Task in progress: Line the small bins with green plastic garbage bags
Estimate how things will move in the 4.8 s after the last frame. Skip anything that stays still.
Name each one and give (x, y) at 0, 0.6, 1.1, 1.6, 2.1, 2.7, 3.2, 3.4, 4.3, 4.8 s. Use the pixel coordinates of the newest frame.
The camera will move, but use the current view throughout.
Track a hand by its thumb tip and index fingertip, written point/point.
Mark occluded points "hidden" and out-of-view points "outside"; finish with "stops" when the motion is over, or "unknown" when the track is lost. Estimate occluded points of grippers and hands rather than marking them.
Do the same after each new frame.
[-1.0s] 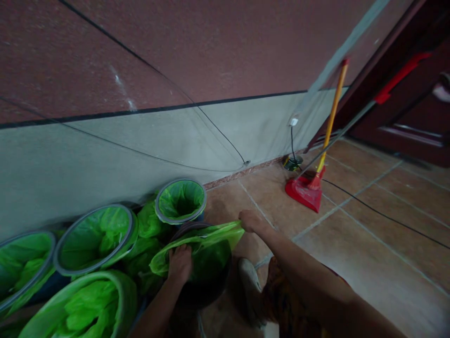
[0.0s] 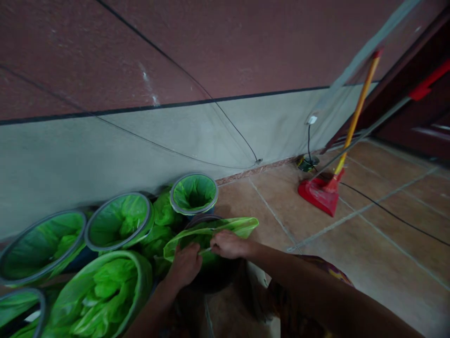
green garbage bag with white drawstring: (208, 242) (213, 241) (213, 241) (211, 243) (207, 252) (218, 248) (213, 248) (215, 252) stops
left hand: (197, 256)/(200, 258) (210, 249)/(212, 257) (212, 249)/(217, 254) (189, 223)/(194, 222) (189, 211)/(191, 212) (209, 227)/(214, 230) (193, 221)/(194, 225) (205, 228)/(207, 228) (210, 223)/(210, 234) (210, 237)/(214, 238)
right hand: (213, 252)/(215, 255) (221, 229)/(219, 231) unknown

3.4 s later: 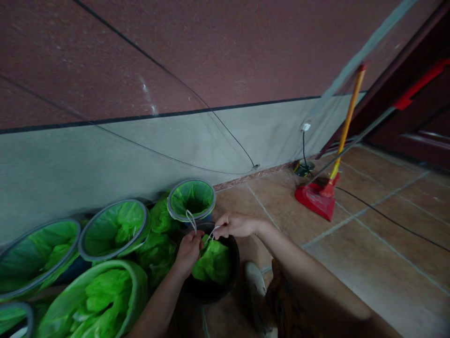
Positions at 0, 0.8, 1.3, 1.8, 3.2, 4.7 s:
left hand: (202, 236)/(205, 236) (206, 230)/(207, 242) (207, 245)/(211, 246) (199, 245)/(208, 242) (193, 236)/(196, 247) (204, 232)/(204, 234)
right hand: (214, 237)/(217, 243) (209, 238)/(209, 236) (211, 241)/(209, 243) (210, 246)/(199, 246) (220, 232)/(216, 237) (209, 233)/(205, 237)

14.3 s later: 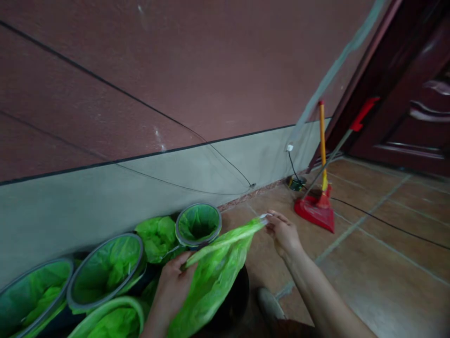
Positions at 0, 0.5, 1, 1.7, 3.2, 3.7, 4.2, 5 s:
green garbage bag with white drawstring: (214, 272) (220, 290) (224, 304) (227, 280) (218, 256) (224, 267) (205, 237) (217, 258)
left hand: (198, 260)/(202, 256) (213, 266)/(216, 260) (209, 274)/(214, 268) (193, 276)/(198, 263) (207, 272)/(209, 254) (179, 271)/(176, 257) (191, 276)/(192, 256) (169, 283)/(164, 258)
right hand: (267, 215)/(268, 212) (233, 263)/(225, 261) (230, 265)/(225, 266) (259, 243)/(250, 232) (238, 250)/(229, 248) (263, 223)/(257, 222) (229, 261)/(221, 243) (266, 221)/(261, 218)

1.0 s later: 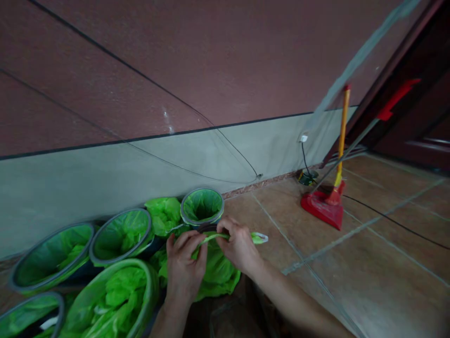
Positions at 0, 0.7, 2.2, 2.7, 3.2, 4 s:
green garbage bag with white drawstring: (214, 268) (220, 250) (213, 228) (218, 238) (203, 211) (212, 230)
left hand: (204, 242)/(208, 238) (188, 240)/(194, 231) (201, 240)/(205, 226) (177, 237)/(176, 225) (187, 242)/(189, 225) (168, 245)/(165, 225)
right hand: (223, 237)/(218, 237) (255, 224)/(247, 214) (232, 225)/(224, 222) (260, 205)/(253, 204) (223, 234)/(217, 217) (263, 203)/(258, 201)

